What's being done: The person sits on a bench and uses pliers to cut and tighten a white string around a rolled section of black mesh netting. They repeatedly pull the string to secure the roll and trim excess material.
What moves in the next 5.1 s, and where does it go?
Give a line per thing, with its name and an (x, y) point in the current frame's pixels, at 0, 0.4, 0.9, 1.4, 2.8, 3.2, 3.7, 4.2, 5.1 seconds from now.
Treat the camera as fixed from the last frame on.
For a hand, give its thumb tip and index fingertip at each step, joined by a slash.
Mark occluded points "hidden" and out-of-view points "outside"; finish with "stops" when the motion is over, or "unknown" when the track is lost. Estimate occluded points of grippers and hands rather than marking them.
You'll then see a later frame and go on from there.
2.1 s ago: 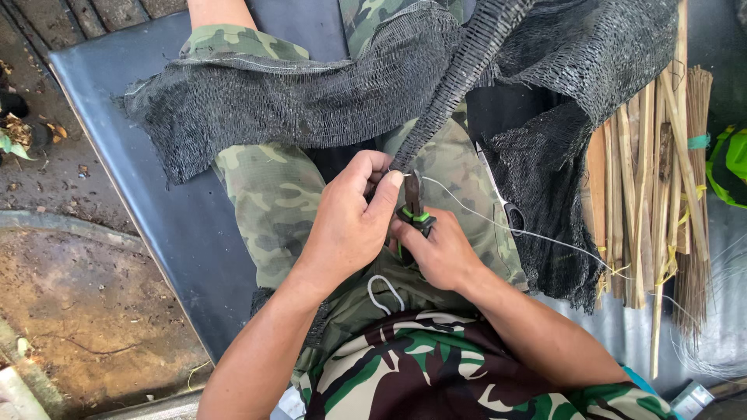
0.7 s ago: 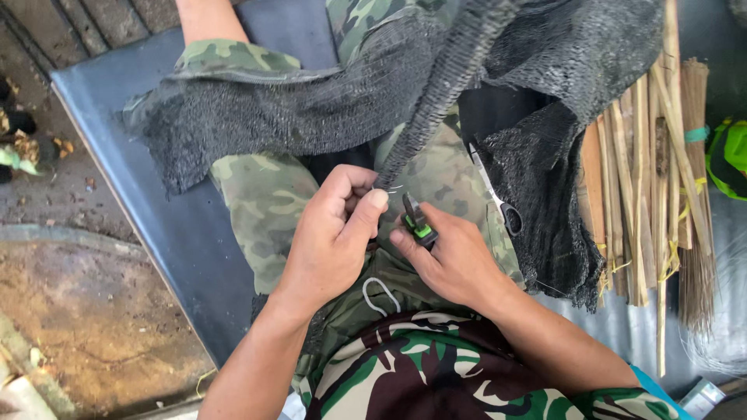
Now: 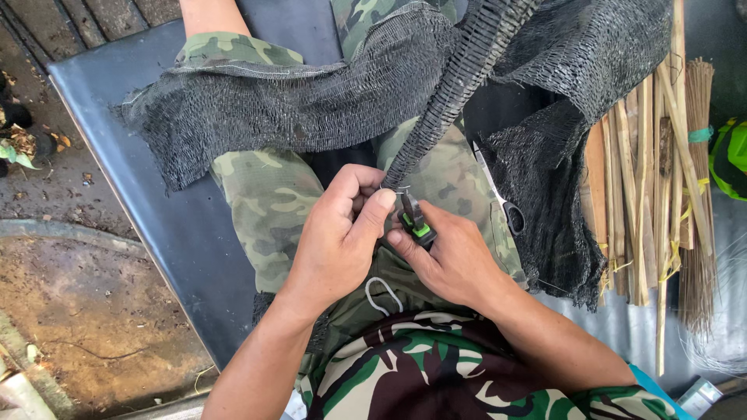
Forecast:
green and black pliers: (416, 224) (415, 224) (419, 226) (419, 228) (468, 214) (467, 205) (437, 200) (422, 197) (424, 197)
rolled black mesh netting: (420, 138) (424, 140) (425, 140) (428, 140) (436, 150) (435, 149) (414, 134) stops
right hand: (391, 235)/(403, 222) (389, 235)/(401, 220) (393, 236)/(397, 212) (394, 240)/(398, 219) (409, 211)/(420, 205) (410, 207)/(419, 202) (419, 204)/(437, 175) (407, 202)/(423, 167) (411, 198)/(427, 170)

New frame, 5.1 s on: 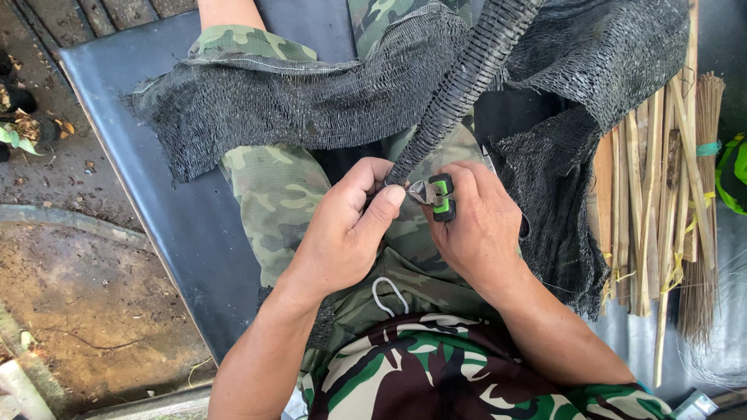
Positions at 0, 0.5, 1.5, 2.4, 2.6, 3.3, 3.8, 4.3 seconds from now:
green and black pliers: (437, 196) (428, 215) (428, 218) (436, 236) (433, 244) (438, 252) (437, 242) (434, 228)
rolled black mesh netting: (430, 133) (426, 132) (441, 153) (456, 168) (449, 160) stops
left hand: (399, 189)/(403, 185) (387, 185)/(382, 181) (390, 204)/(385, 197) (397, 214)/(399, 213) (393, 207)/(399, 208) (390, 205)/(391, 209) (394, 208)/(397, 209) (392, 205)/(391, 204)
right hand: (423, 196)/(442, 169) (403, 235)/(413, 228) (442, 246)/(437, 199) (434, 271)/(431, 252) (420, 269)/(417, 234) (439, 242)/(409, 231) (432, 282)/(425, 243) (444, 254)/(450, 204)

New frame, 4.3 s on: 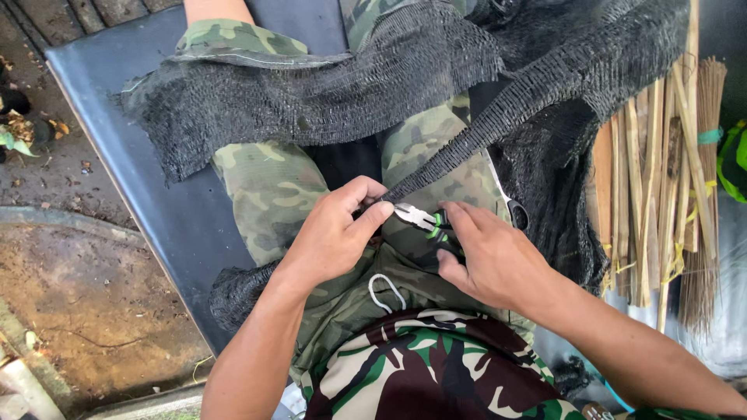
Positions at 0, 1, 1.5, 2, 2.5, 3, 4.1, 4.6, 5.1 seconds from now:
green and black pliers: (432, 226) (431, 237) (422, 236) (430, 245) (436, 234) (435, 210) (418, 194) (395, 223) (397, 225)
rolled black mesh netting: (449, 157) (455, 160) (444, 156) (444, 155) (441, 152) (414, 146) (402, 139) stops
left hand: (389, 204)/(388, 202) (393, 207)/(396, 209) (389, 204)/(392, 206) (382, 202)/(392, 202) (385, 203)/(395, 202) (375, 188)/(393, 193) (366, 181)/(381, 185) (366, 200)/(374, 192) (368, 198)/(374, 188)
right hand: (442, 252)/(448, 201) (426, 270)/(419, 238) (430, 257)/(410, 226) (441, 244)/(425, 268) (438, 253)/(427, 233) (435, 220)/(447, 165) (421, 206)/(431, 151) (375, 241)/(379, 187) (374, 239)/(370, 203)

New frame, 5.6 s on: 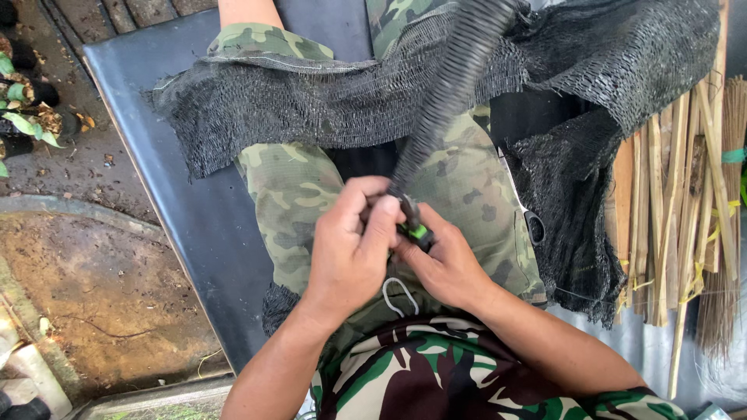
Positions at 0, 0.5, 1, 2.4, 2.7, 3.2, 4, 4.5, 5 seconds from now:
green and black pliers: (416, 229) (468, 207) (476, 202) (433, 192) (429, 191) (427, 189) (417, 215) (414, 248) (424, 261)
rolled black mesh netting: (420, 142) (429, 157) (450, 165) (411, 139) (410, 138) (407, 138) (418, 139) (450, 165) (416, 157)
left hand: (390, 201)/(394, 192) (395, 216)/(396, 206) (408, 224)/(409, 211) (379, 194)/(395, 193) (379, 193)/(393, 190) (377, 193)/(391, 188) (382, 195)/(386, 190) (379, 209)/(379, 197) (381, 216)/(381, 202)
right hand: (391, 238)/(389, 221) (422, 228)/(416, 207) (424, 225)/(422, 209) (424, 200)/(441, 157) (415, 193)/(437, 158) (413, 188)/(437, 156) (393, 217)/(401, 214) (397, 241)/(399, 269) (415, 259)/(404, 275)

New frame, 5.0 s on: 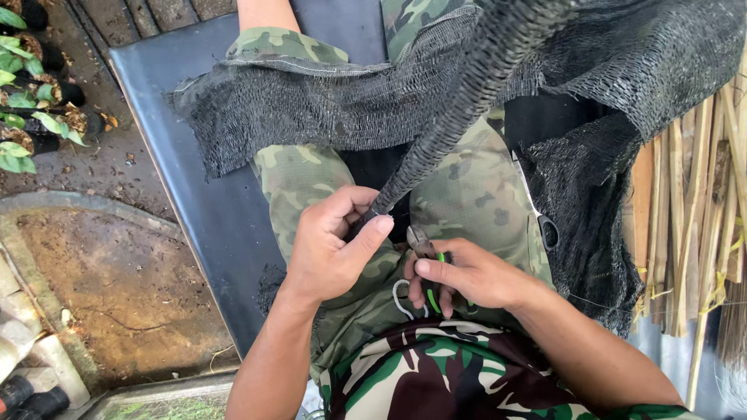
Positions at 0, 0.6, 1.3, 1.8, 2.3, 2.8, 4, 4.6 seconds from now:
green and black pliers: (428, 266) (423, 284) (414, 290) (426, 260) (405, 216) (423, 218) (524, 186) hidden
rolled black mesh netting: (420, 163) (403, 158) (387, 148) (360, 143) (376, 149) (386, 160) (399, 170) (422, 189)
left hand: (385, 222)/(385, 208) (380, 216)/(378, 207) (373, 203)/(376, 191) (337, 190)/(372, 162) (352, 190)/(365, 151) (363, 197)/(388, 164) (353, 243)/(363, 221) (369, 269)/(368, 243)
right hand: (419, 264)/(409, 280) (408, 282)/(410, 299) (407, 317)/(406, 305) (435, 295)/(421, 260) (409, 231)/(420, 190) (410, 227)/(427, 184) (514, 185)/(528, 170) (474, 145)/(464, 145)

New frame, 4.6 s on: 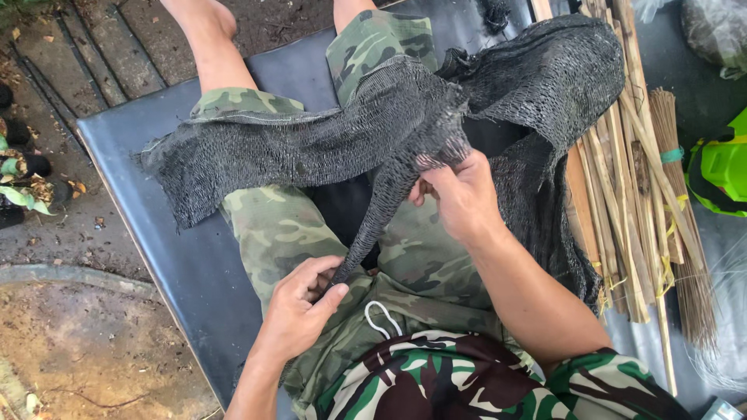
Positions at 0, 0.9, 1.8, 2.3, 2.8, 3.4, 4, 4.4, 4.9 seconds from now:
rolled black mesh netting: (383, 208) (387, 210) (390, 215) (386, 222) (383, 224) (364, 223) (363, 225) (349, 227) (369, 227)
left hand: (344, 288)/(341, 263) (373, 248)/(366, 262) (399, 274)/(383, 252) (363, 283)/(346, 278) (360, 283)/(341, 275) (348, 271)/(330, 254) (338, 276)/(337, 268) (331, 269)/(317, 261) (345, 297)/(342, 293)
right hand: (422, 164)/(413, 165) (409, 183)/(410, 151) (435, 148)/(417, 149) (456, 112)/(431, 136) (451, 106)/(434, 129) (447, 98)/(429, 114) (451, 93)/(429, 106) (449, 98)/(422, 94) (448, 92)/(417, 112)

